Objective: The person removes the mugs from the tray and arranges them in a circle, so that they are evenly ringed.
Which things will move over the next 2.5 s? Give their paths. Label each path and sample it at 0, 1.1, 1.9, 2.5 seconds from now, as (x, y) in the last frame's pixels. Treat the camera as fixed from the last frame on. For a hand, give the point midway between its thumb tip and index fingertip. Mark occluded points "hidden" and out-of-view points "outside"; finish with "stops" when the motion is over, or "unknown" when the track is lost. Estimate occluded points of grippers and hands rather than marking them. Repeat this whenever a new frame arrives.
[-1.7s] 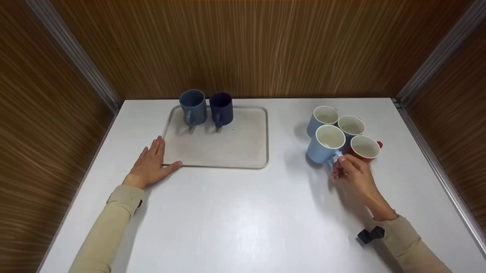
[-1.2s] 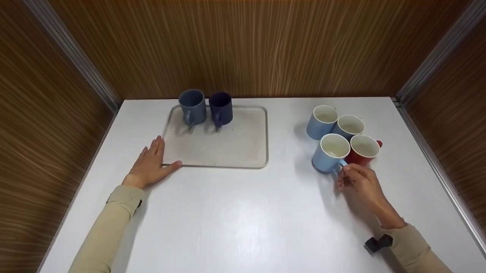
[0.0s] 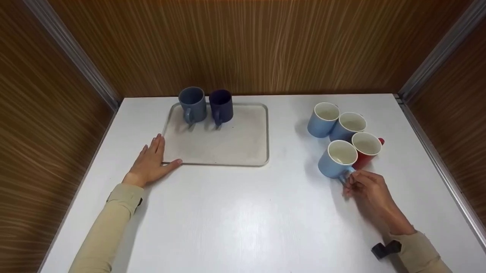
right hand: (355, 175) (354, 142) (276, 112) (247, 112)

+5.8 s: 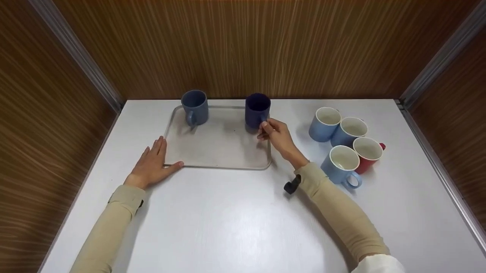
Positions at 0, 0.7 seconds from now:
dark navy mug: (257, 111) (271, 120)
right hand: (265, 124) (280, 135)

